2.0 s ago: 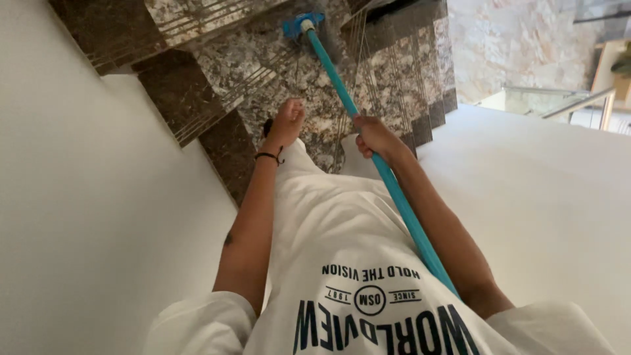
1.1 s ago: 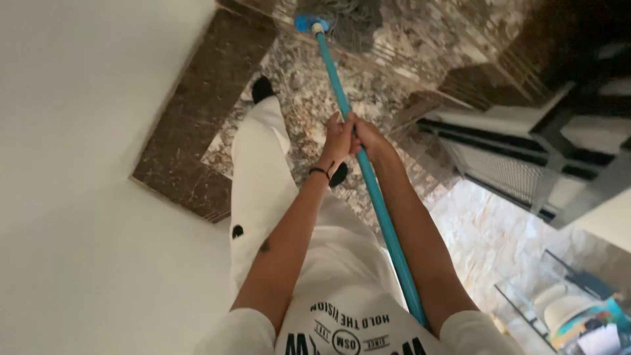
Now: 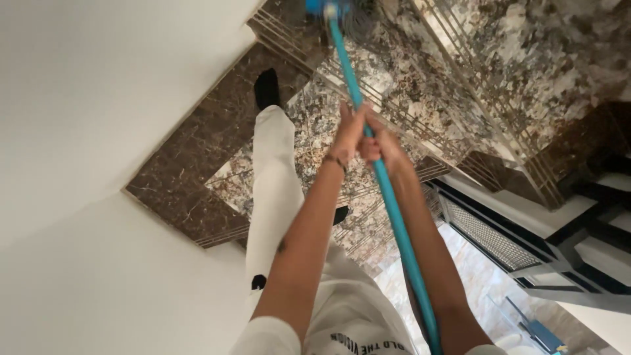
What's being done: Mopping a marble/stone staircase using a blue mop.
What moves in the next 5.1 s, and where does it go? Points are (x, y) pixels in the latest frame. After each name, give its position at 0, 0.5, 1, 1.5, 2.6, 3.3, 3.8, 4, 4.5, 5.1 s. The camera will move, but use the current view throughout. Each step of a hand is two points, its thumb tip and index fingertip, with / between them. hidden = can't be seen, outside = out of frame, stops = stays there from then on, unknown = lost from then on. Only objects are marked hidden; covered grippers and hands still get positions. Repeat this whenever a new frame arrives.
blue-handled string mop: (375, 153) (388, 143) (405, 133) (364, 143) (380, 232) (391, 263) (376, 230) (392, 230) (351, 182) (404, 259)
left hand: (374, 107)/(356, 101) (388, 85)/(367, 68) (420, 47)/(400, 10) (364, 80)/(349, 73) (393, 195)/(383, 195) (420, 230)/(410, 211) (406, 188)/(391, 181) (410, 179)/(397, 164) (356, 122)/(344, 123) (420, 222)/(403, 208)
right hand: (372, 121)/(358, 126) (392, 109)/(389, 136) (415, 85)/(404, 133) (364, 98)/(359, 118) (405, 212)/(399, 225) (419, 242)/(405, 250) (403, 199)/(389, 216) (411, 189)/(395, 210) (358, 140)/(345, 159) (419, 242)/(408, 251)

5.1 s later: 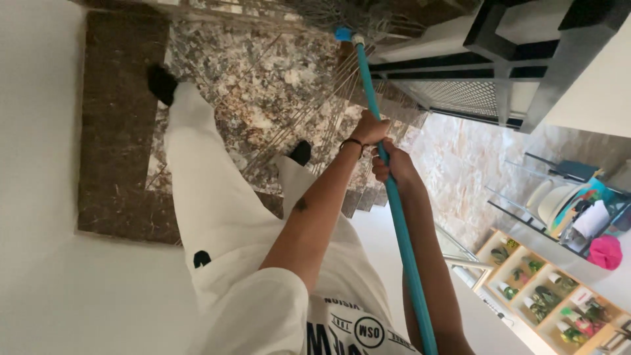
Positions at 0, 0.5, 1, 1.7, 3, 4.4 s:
blue-handled string mop: (385, 163) (298, 162) (306, 148) (340, 131) (307, 135) (284, 185)
left hand: (389, 118)/(368, 115) (266, 104)/(265, 113) (270, 113)/(260, 120) (341, 112)/(330, 107) (293, 99)/(272, 98) (253, 167)/(253, 172)
right hand: (386, 137)/(378, 151) (269, 125)/(274, 147) (271, 128)/(281, 147) (329, 122)/(334, 140) (274, 116)/(279, 133) (252, 180)/(264, 192)

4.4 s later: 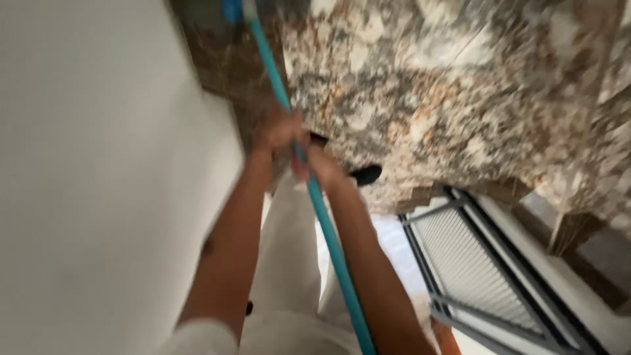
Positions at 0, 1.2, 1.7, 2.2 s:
blue-handled string mop: (307, 168) (292, 214) (373, 229) (301, 232)
left hand: (299, 114)/(290, 114) (278, 153)/(273, 161) (378, 204)/(375, 201) (310, 190)/(303, 183)
right hand: (305, 139)/(300, 160) (280, 181)/(277, 192) (390, 229)/(383, 238) (320, 217)/(313, 232)

